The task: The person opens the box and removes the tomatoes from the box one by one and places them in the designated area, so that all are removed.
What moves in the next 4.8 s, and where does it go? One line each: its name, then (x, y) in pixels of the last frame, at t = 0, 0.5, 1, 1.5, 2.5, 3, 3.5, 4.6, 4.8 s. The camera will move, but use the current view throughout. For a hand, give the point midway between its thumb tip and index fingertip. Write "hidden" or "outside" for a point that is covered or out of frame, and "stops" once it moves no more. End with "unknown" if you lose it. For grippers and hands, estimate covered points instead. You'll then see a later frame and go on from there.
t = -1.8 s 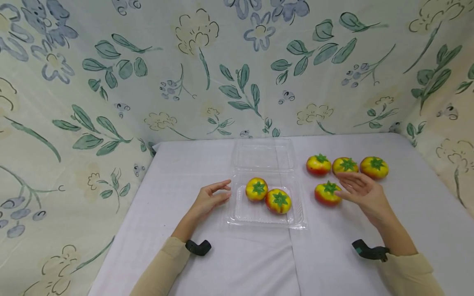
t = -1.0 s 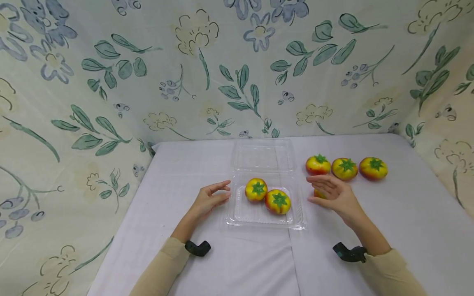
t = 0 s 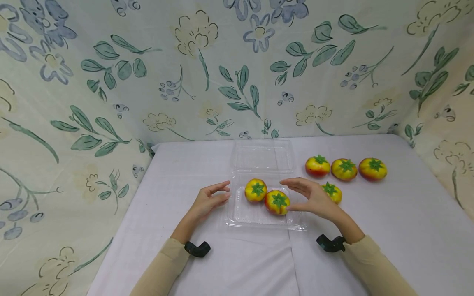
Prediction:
yellow-red tomato: (278, 202) (278, 202) (278, 202) (278, 203) (277, 203) (278, 201) (279, 199) (285, 195) (286, 195)
right hand: (288, 196) (284, 200) (283, 202) (283, 204) (282, 205) (283, 203) (284, 200) (291, 196) (293, 195)

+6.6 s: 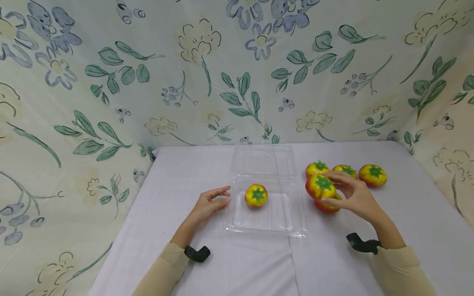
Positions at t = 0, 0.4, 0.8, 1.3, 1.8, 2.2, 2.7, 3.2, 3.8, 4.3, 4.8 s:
yellow-red tomato: (321, 187) (331, 186) (337, 186) (345, 187) (352, 188) (356, 191) (358, 194) (358, 197) (357, 199) stops
right hand: (328, 188) (339, 186) (345, 186) (353, 187) (360, 188) (363, 190) (365, 193) (365, 196) (364, 199) stops

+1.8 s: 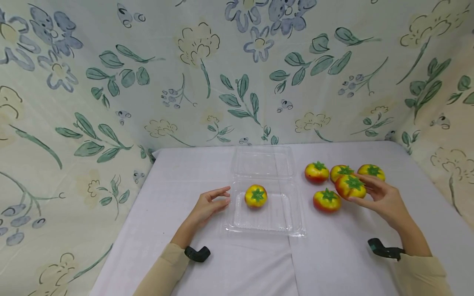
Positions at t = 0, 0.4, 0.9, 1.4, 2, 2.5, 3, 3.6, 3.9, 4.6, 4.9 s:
yellow-red tomato: (350, 187) (354, 191) (356, 193) (356, 196) (356, 199) stops
right hand: (358, 188) (361, 190) (364, 192) (364, 195) (363, 198) (363, 198) (363, 199) (370, 192) (365, 190) (348, 189) (342, 189)

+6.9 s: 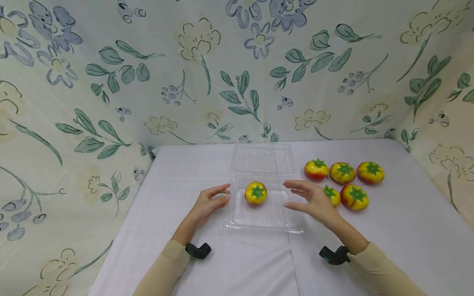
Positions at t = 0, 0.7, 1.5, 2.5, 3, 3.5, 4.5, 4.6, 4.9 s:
right hand: (289, 195) (276, 195) (268, 192) (264, 194) (262, 194) stops

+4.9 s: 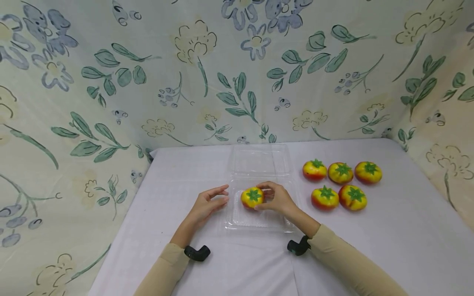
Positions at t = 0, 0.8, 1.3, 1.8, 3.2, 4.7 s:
yellow-red tomato: (252, 197) (253, 196) (255, 193) (259, 194) (271, 193) (288, 191)
right hand: (259, 198) (261, 196) (263, 191) (267, 192) (279, 191) (296, 188)

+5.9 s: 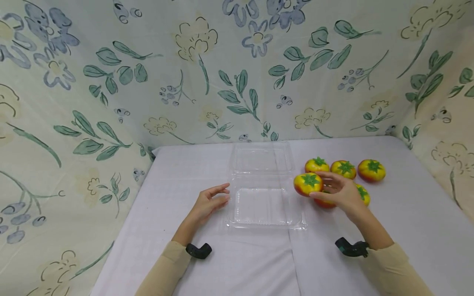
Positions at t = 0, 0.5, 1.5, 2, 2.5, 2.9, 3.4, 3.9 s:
yellow-red tomato: (308, 184) (321, 181) (343, 177) (353, 179) (360, 180) (369, 181) (378, 184) (382, 186)
right hand: (319, 182) (333, 179) (354, 176) (364, 177) (372, 179) (381, 180) (390, 182) (394, 184)

